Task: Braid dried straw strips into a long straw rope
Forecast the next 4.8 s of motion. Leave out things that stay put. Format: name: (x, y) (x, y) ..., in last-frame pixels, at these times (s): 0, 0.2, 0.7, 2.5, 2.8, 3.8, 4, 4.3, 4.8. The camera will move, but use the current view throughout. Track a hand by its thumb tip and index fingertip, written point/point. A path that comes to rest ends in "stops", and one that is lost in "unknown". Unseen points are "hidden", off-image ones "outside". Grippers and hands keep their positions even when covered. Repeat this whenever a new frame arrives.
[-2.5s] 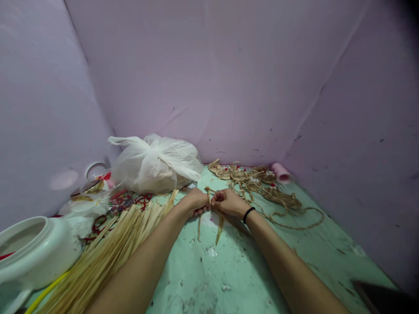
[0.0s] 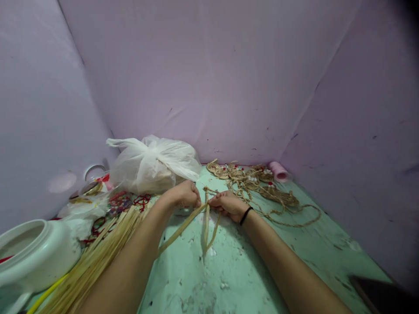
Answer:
dried straw strip: (180, 231) (183, 231) (185, 237) (245, 248) (245, 246) (241, 254) (240, 254) (238, 251) (238, 258)
right hand: (210, 205)/(214, 206) (209, 205)/(214, 206) (210, 205)/(213, 206) (210, 204)/(211, 205) (211, 203)/(213, 206) (213, 208)/(212, 213) (211, 209)/(212, 212) (212, 201)/(213, 201) (214, 218)/(219, 219)

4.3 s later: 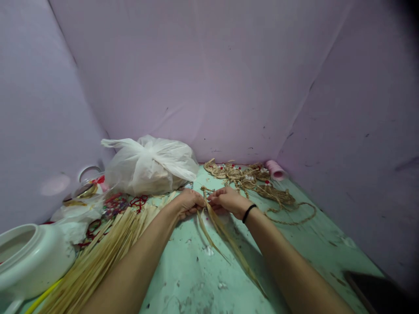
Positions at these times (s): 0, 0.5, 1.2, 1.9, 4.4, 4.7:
dried straw strip: (236, 250) (236, 257) (235, 259) (239, 249) (178, 255) (180, 256)
right hand: (209, 201)/(210, 201) (211, 218)/(217, 218) (213, 223)/(218, 223) (205, 206)/(204, 208) (210, 205)/(208, 205) (207, 209)/(211, 212)

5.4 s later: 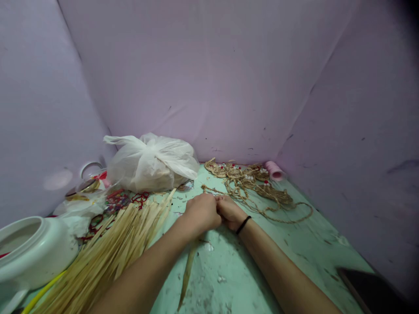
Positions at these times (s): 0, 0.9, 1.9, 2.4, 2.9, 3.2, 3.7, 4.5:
braided straw rope: (205, 193) (207, 200) (206, 200) (205, 201) (204, 202) (203, 203) (207, 201) (207, 200)
dried straw strip: (188, 269) (185, 248) (186, 248) (185, 247) (183, 246) stops
dried straw strip: hidden hidden hidden (168, 207) (179, 180) (221, 188) (233, 223) (229, 220)
left hand: (212, 215)/(211, 211) (207, 206)/(207, 207) (209, 211)/(208, 207) unknown
right hand: (210, 207)/(214, 207) (212, 206)/(212, 209) (210, 190)/(211, 195) (170, 192)/(178, 193) (187, 160)/(191, 164) (231, 176)/(230, 177) (219, 208)/(219, 214) (214, 208)/(214, 209)

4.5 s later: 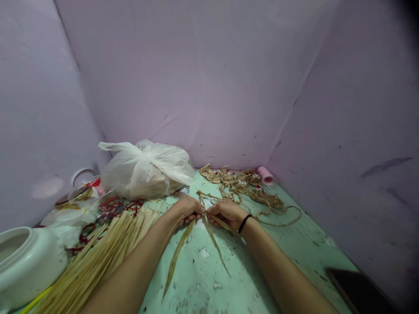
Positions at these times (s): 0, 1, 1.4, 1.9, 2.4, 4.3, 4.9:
dried straw strip: (176, 254) (180, 253) (179, 255) (179, 254) (178, 254) (243, 255) (228, 260)
dried straw strip: (224, 225) (186, 258) (192, 259) (187, 261) (184, 262) (173, 269) (175, 266)

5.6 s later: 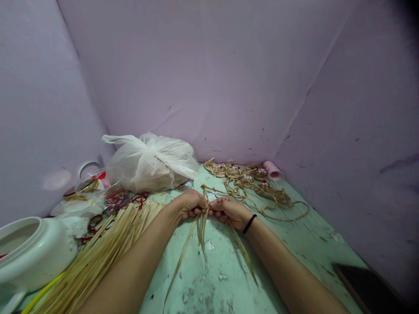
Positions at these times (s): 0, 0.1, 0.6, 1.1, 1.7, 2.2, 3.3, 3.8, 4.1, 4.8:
dried straw strip: (240, 246) (240, 246) (231, 245) (224, 244) (236, 247) (243, 247) (240, 242) (195, 252) (200, 252) (206, 259)
dried straw strip: (181, 257) (181, 257) hidden hidden (213, 263) (217, 263) (227, 269) (233, 265) (235, 256) (234, 254)
left hand: (207, 208)/(207, 209) (207, 209)/(207, 210) (203, 214)/(202, 215) (223, 229)/(227, 221) (207, 208)/(211, 211) (208, 210)/(208, 213) (206, 211)/(203, 212) (209, 209)/(205, 210) (207, 213)/(204, 215) (167, 205)/(165, 204)
right hand: (209, 207)/(211, 210) (210, 208)/(211, 212) (210, 210)/(212, 213) (214, 212)/(215, 210) (210, 209)/(212, 211) (211, 211)/(210, 213) (209, 218)/(209, 224) (208, 214)/(209, 210) (211, 213)/(211, 214) (211, 214)/(211, 215)

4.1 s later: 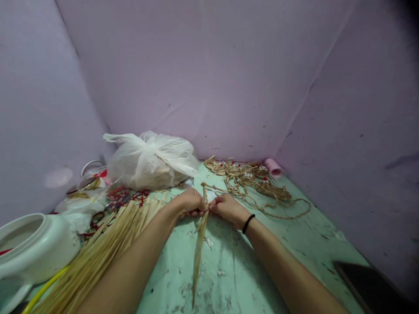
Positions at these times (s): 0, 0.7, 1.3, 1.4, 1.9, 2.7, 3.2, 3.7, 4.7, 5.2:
dried straw strip: (199, 249) (205, 255) (206, 256) (206, 256) (206, 256) (204, 253) (203, 250) (214, 244) (215, 245) (209, 247)
dried straw strip: (234, 253) (233, 250) (236, 251) (238, 252) (239, 252) (235, 250) (235, 251) (219, 230) (231, 231) hidden
dried straw strip: hidden (144, 233) (180, 241) (178, 240) (181, 239) (182, 262) (183, 260) (219, 279) (254, 267) (249, 259)
left hand: (207, 210)/(203, 213) (167, 203)/(165, 201) (201, 217)/(199, 218) (201, 215)/(199, 216) (202, 211)/(203, 215) (213, 209)/(203, 210) (219, 207)/(209, 210) (219, 208)/(205, 211) (212, 212)/(209, 214) (211, 210)/(207, 207)

